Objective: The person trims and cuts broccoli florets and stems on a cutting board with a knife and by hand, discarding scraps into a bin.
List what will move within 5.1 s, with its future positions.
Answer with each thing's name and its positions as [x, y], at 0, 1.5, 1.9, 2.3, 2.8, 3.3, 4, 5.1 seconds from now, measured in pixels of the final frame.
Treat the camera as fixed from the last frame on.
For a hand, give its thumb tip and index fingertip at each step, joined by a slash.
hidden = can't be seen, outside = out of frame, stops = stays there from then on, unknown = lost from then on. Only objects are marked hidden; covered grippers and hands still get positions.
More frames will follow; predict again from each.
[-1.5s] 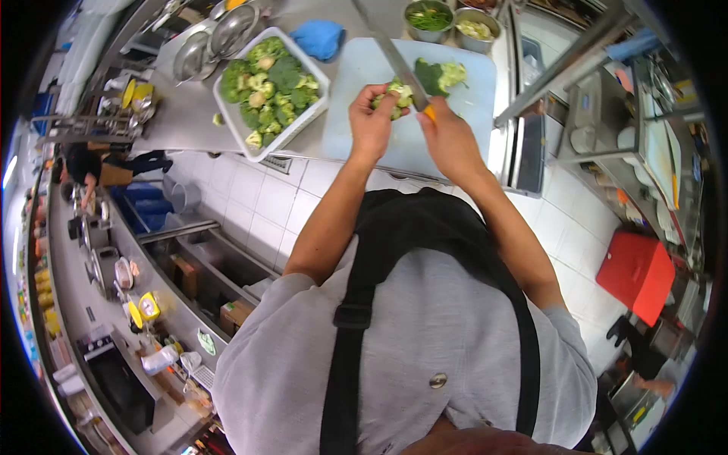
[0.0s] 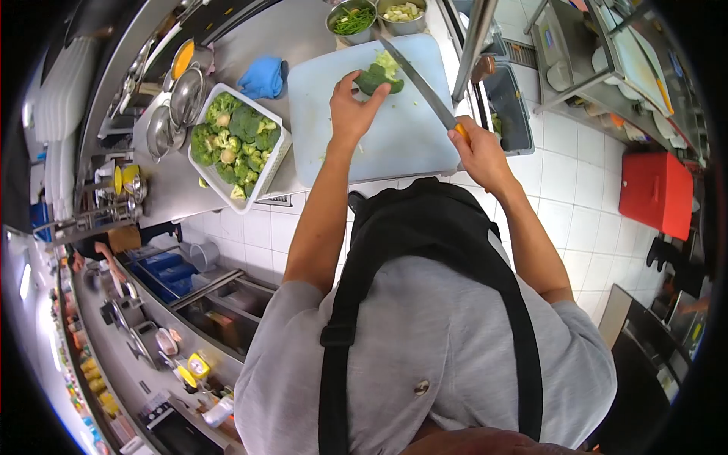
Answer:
long knife with orange handle: [438, 106] [413, 113] [413, 113] [387, 106] [362, 101] [359, 96] [353, 93] [370, 78]
large broccoli chunk: [377, 80] [351, 107] [354, 121] [359, 122] [356, 126] [357, 123] [358, 121] [362, 118]
left hand: [381, 91]/[359, 72] [356, 119]/[334, 95] [352, 124]/[327, 109] [352, 124]/[339, 114] [353, 128]/[343, 115] stops
right hand: [452, 131]/[458, 127] [428, 137]/[434, 127] [424, 132]/[435, 130] [401, 129]/[409, 123] [381, 128]/[384, 111] [379, 124]/[380, 106] [377, 118]/[375, 102] [386, 106]/[387, 87]

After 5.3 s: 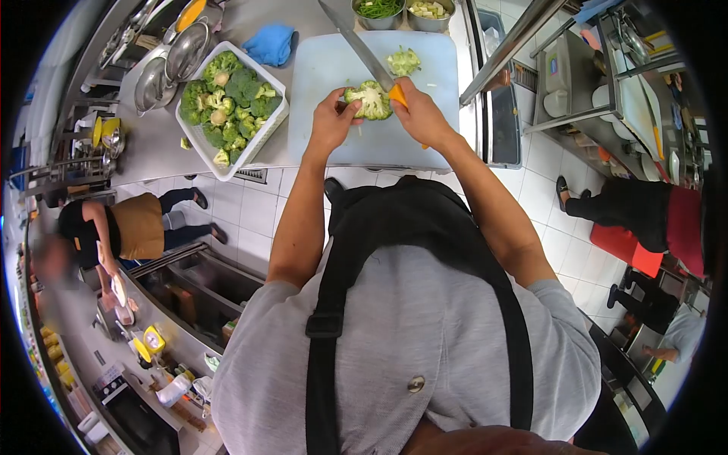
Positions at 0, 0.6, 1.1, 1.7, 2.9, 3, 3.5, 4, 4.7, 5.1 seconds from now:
long knife with orange handle: [380, 73] [397, 58] [425, 63] [405, 80] [403, 94] [404, 92] [417, 118] [416, 126] [404, 109] [385, 100]
large broccoli chunk: [370, 100] [366, 108] [366, 109] [368, 107] [363, 80] [367, 78] [348, 81] [352, 81] [357, 86] [354, 86]
cut broccoli floret: hidden [394, 81] [357, 69] hidden hidden hidden hidden hidden hidden hidden
left hand: [360, 101]/[354, 90] [356, 101]/[346, 87] [354, 72]/[349, 68] [361, 104]/[355, 89] [374, 97]/[348, 70] [375, 93]/[351, 69] [340, 73]/[340, 78] [346, 69]/[345, 78] [359, 101]/[348, 83] [359, 99]/[347, 84]
right hand: [393, 101]/[396, 83] [406, 87]/[412, 69] [433, 100]/[437, 84] [418, 112]/[424, 103] [412, 116]/[417, 103] [415, 116]/[417, 101] [444, 156]/[440, 133] [436, 161]/[433, 140] [421, 133]/[424, 127] [402, 122]/[409, 121]

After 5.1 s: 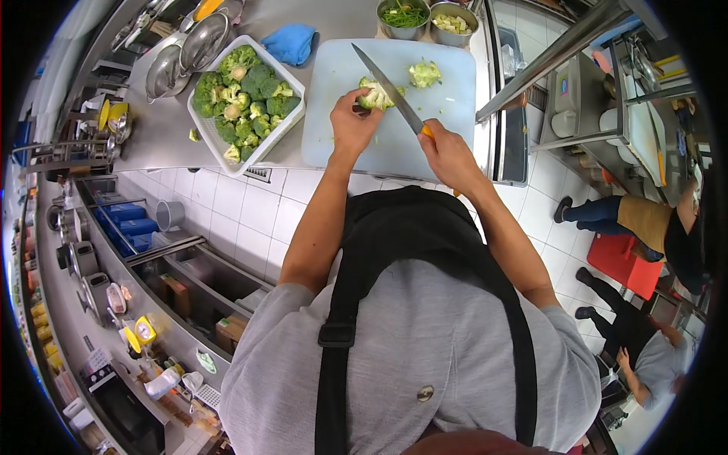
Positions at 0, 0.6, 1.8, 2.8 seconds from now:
long knife with orange handle: [407, 111] [395, 112] [371, 93] [416, 95]
large broccoli chunk: [375, 94] [367, 95] [360, 97] [354, 91]
left hand: [379, 107]/[368, 91] [373, 101]/[363, 91] [363, 107]/[355, 97] [368, 95]/[363, 83]
right hand: [422, 136]/[429, 135] [404, 134]/[415, 134] [387, 113]/[399, 109] [423, 118]/[437, 124]

